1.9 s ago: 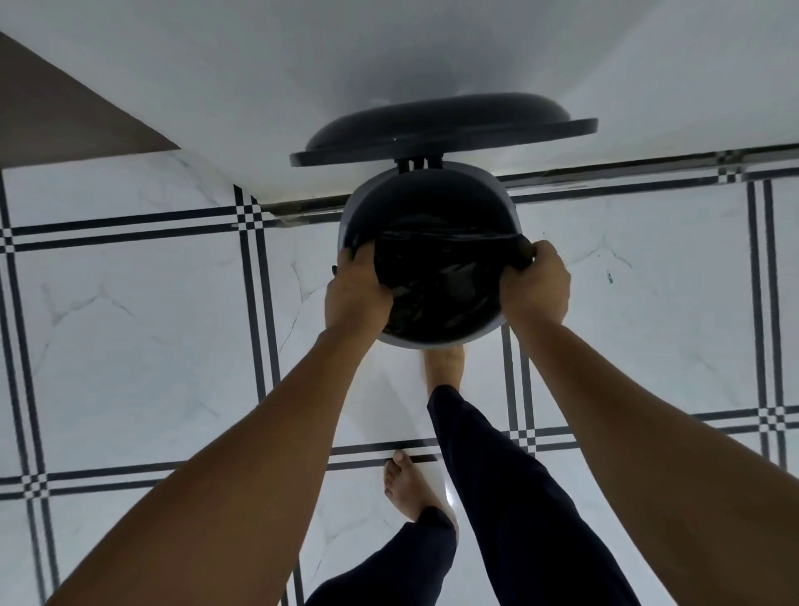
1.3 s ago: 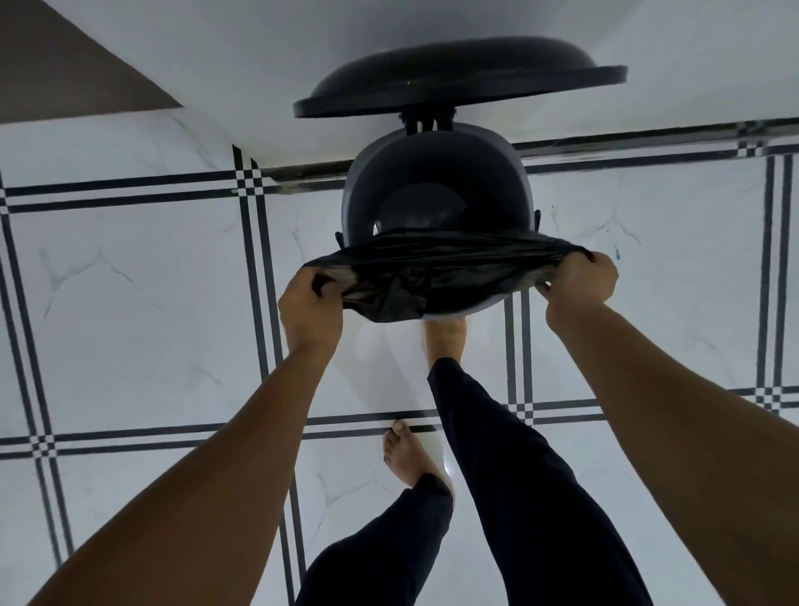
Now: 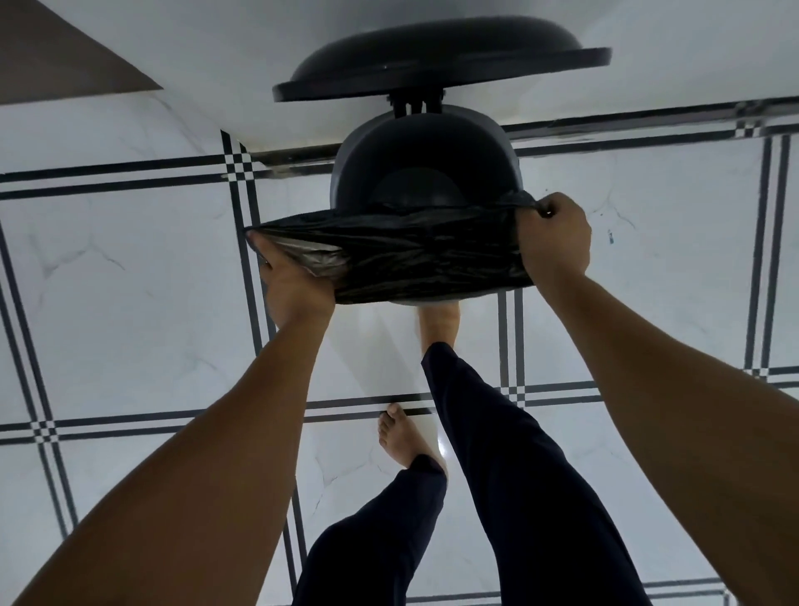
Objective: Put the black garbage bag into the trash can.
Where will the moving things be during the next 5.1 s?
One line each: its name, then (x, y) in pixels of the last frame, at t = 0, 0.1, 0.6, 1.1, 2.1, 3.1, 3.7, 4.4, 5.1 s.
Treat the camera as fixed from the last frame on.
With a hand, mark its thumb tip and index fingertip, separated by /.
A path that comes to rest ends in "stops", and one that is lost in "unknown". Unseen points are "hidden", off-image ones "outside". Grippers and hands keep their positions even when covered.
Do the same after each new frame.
black garbage bag: (418, 254) (418, 258) (420, 266) (426, 240) (417, 209) (435, 200) (441, 202) (430, 211) (412, 202)
left hand: (326, 264)/(250, 229) (340, 257)/(265, 215) (333, 285)/(277, 246) (316, 235)/(309, 213) (331, 184)/(334, 163) (437, 212)/(426, 207) (438, 210)/(436, 205) (408, 206)/(381, 177) (332, 148)/(333, 153)
right hand: (532, 212)/(532, 220) (520, 219)/(523, 218) (545, 254)/(547, 254) (544, 217)/(544, 215) (478, 169)/(477, 130) (468, 189)/(474, 151) (473, 190)/(472, 142) (474, 180)/(493, 134) (472, 132)/(493, 105)

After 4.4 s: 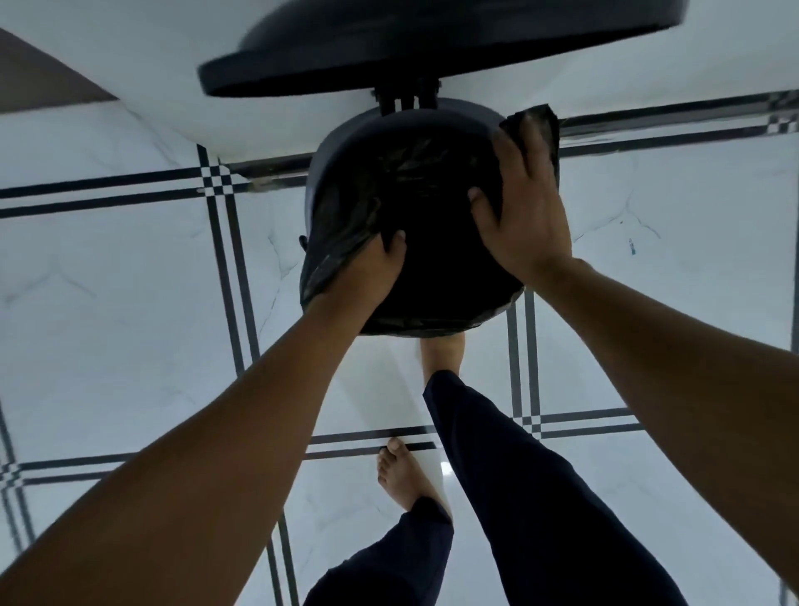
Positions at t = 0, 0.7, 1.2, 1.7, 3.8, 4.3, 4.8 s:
black garbage bag: (427, 225) (404, 216) (409, 215) (408, 215) hidden (422, 215) (417, 222)
left hand: (400, 220)/(367, 186) (306, 153)/(306, 159) (299, 177)/(296, 169) (289, 142)/(279, 146) unknown
right hand: (479, 187)/(501, 132) (474, 129)/(499, 97) (471, 110)/(494, 105) (469, 121)/(474, 106) unknown

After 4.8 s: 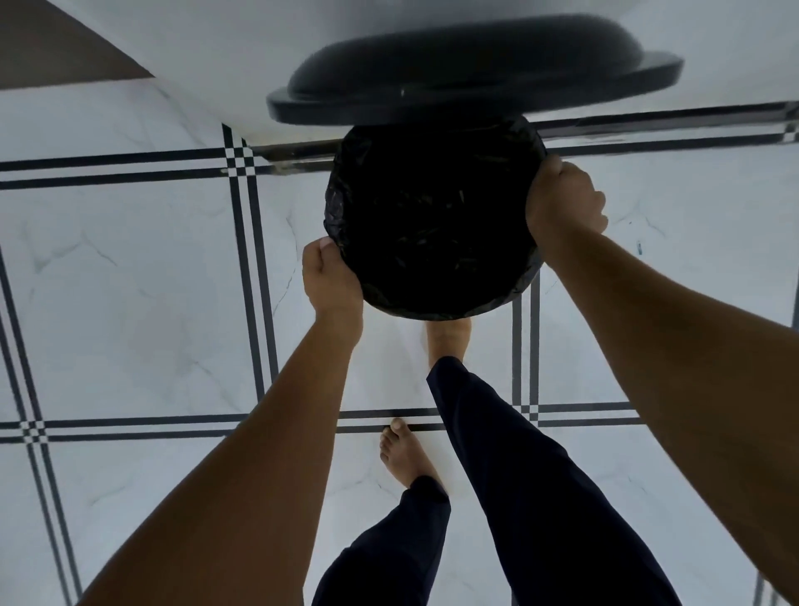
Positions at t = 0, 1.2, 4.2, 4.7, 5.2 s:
black garbage bag: (434, 212) (442, 195) (449, 231) (457, 229) (446, 210)
left hand: (328, 250)/(346, 249) (458, 217)/(438, 197) (374, 309)/(382, 299) (319, 265)/(327, 265) (337, 183)/(351, 194)
right hand: (569, 166)/(550, 178) (496, 103)/(512, 120) (538, 254)/(525, 256) (598, 222)/(591, 206) (561, 146)/(545, 163)

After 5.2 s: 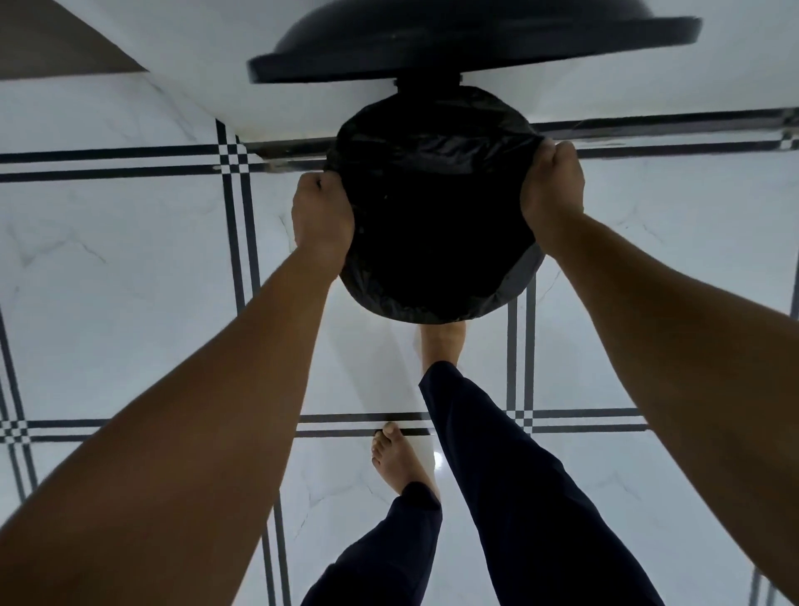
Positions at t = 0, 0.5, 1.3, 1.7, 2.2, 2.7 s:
black garbage bag: (437, 207) (430, 216) (415, 233) (415, 233) (415, 233) hidden
dark gray trash can lid: (468, 38) (468, 38) (468, 38) (468, 38) (457, 130) (440, 208)
left hand: (329, 181)/(343, 192) (336, 129)/(355, 137) (330, 272)/(329, 271) (244, 58)/(253, 12) (427, 136)/(401, 94) (404, 294)/(392, 247)
right hand: (559, 147)/(542, 165) (505, 108)/(511, 94) (549, 244)/(549, 232) (515, 89)/(482, 76) (515, 146)/(508, 143) (463, 280)/(469, 236)

